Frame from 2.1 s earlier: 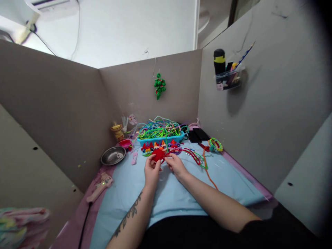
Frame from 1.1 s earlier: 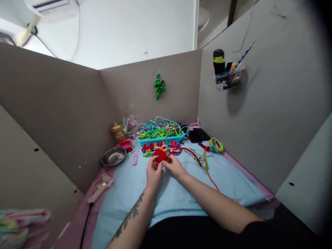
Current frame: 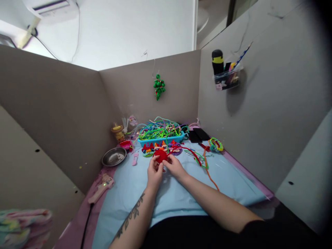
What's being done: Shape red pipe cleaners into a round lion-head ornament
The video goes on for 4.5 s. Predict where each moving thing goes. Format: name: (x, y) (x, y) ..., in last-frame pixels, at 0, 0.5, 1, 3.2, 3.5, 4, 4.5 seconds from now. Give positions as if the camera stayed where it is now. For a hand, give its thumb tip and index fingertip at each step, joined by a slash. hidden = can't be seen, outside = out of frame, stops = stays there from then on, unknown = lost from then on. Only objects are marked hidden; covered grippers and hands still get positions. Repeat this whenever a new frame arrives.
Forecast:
red pipe cleaner ornament: (161, 156) (161, 156) (161, 156) (161, 157) (160, 156) (153, 156) (160, 156)
orange and green pipe cleaner bunch: (206, 165) (206, 165) (206, 165) (200, 162) (198, 138) (165, 130) hidden
left hand: (163, 162)/(160, 157) (163, 162)/(160, 157) (164, 161)/(159, 158) (160, 161)/(156, 158) (157, 161)/(154, 157) (153, 159)/(149, 157) (161, 161)/(157, 157)
right hand: (163, 161)/(165, 161) (165, 157)/(166, 160) (166, 157)/(168, 159) (200, 160)/(196, 159) (203, 141)/(198, 137) (168, 133)/(163, 125) (166, 160)/(165, 158)

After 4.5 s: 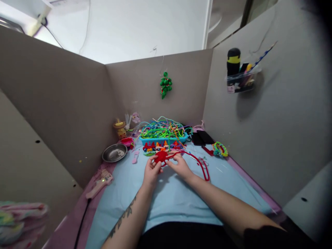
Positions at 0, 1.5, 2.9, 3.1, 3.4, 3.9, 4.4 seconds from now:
red pipe cleaner ornament: (161, 156) (163, 158) (165, 160) (165, 161) (162, 160) (150, 154) (146, 153)
left hand: (162, 162)/(157, 158) (164, 162)/(158, 155) (165, 163)/(163, 160) (166, 164)/(162, 161) (163, 162)/(159, 161) (149, 155)/(145, 154) (144, 156)/(141, 155)
right hand: (167, 161)/(166, 159) (168, 158)/(170, 163) (170, 158)/(172, 165) (169, 158)/(171, 165) (168, 160)/(168, 165) (181, 155)/(183, 148) (197, 147)/(194, 145)

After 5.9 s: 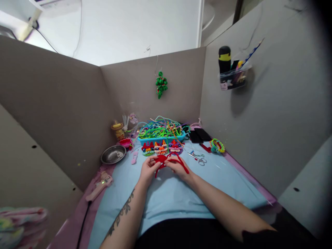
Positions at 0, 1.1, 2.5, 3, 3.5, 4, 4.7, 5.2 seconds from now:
red pipe cleaner ornament: (161, 159) (151, 155) (153, 156) (157, 156) stops
left hand: (161, 163)/(158, 159) (150, 158)/(145, 154) (157, 160)/(151, 153) (159, 161)/(155, 155) (155, 158)/(157, 155) (159, 161)/(157, 156) (158, 160)/(156, 156) (156, 158)/(158, 156)
right hand: (165, 162)/(165, 165) (154, 187)/(155, 187) (162, 156)/(158, 153) (161, 159)/(160, 159) stops

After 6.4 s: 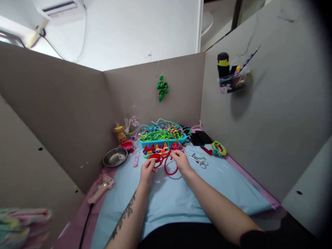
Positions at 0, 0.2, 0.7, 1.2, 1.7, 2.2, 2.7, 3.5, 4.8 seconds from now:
red pipe cleaner ornament: (156, 158) (156, 158) (159, 159) (160, 155) (160, 156) (161, 163) (162, 166) (165, 164) (165, 159)
left hand: (155, 160)/(157, 159) (154, 159)/(156, 158) (156, 160)/(159, 161) (154, 160)/(153, 156) (155, 161)/(152, 155) (155, 161)/(155, 157) (156, 162)/(157, 157) (158, 165)/(157, 160) (157, 163)/(154, 157)
right hand: (171, 153)/(171, 157) (168, 156)/(168, 152) (163, 161)/(163, 163) (167, 156)/(166, 158) (166, 156)/(165, 158) (166, 155)/(166, 155) (165, 163)/(162, 156) (166, 159)/(164, 155) (163, 166)/(167, 149)

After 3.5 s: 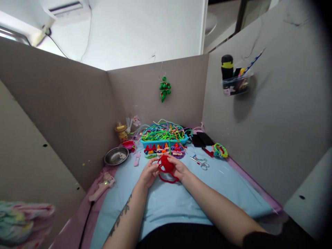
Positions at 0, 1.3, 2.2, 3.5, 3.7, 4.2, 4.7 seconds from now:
red pipe cleaner ornament: (166, 164) (167, 159) (160, 163) (156, 161) (157, 161) (162, 160) (162, 160)
left hand: (160, 165)/(158, 159) (158, 163)/(155, 157) (158, 162)/(156, 157) (161, 165)/(154, 155) (161, 165)/(155, 155) (159, 163)/(152, 156) (163, 166)/(161, 159)
right hand: (167, 159)/(166, 155) (165, 166)/(168, 149) (167, 157)/(168, 154) (164, 164)/(163, 165) (164, 163)/(164, 164) (166, 160)/(167, 161) (165, 162)/(166, 164)

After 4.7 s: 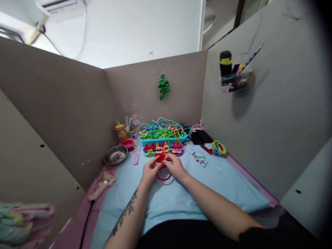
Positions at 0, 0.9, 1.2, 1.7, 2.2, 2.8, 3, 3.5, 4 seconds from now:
red pipe cleaner ornament: (161, 158) (160, 160) (160, 160) (157, 158) (150, 155) stops
left hand: (162, 164)/(160, 157) (160, 161)/(160, 158) (161, 162)/(161, 159) (159, 161)/(157, 157) (149, 157)/(147, 155) (146, 157)/(145, 156) (144, 157)/(143, 157) (145, 158)/(144, 156) (147, 157)/(146, 155)
right hand: (164, 160)/(165, 162) (163, 162)/(163, 163) (164, 162)/(164, 163) (164, 160)/(164, 158) (166, 163)/(163, 163) (161, 168)/(160, 170) (164, 167)/(161, 165) (168, 168)/(162, 164) (166, 156)/(163, 156)

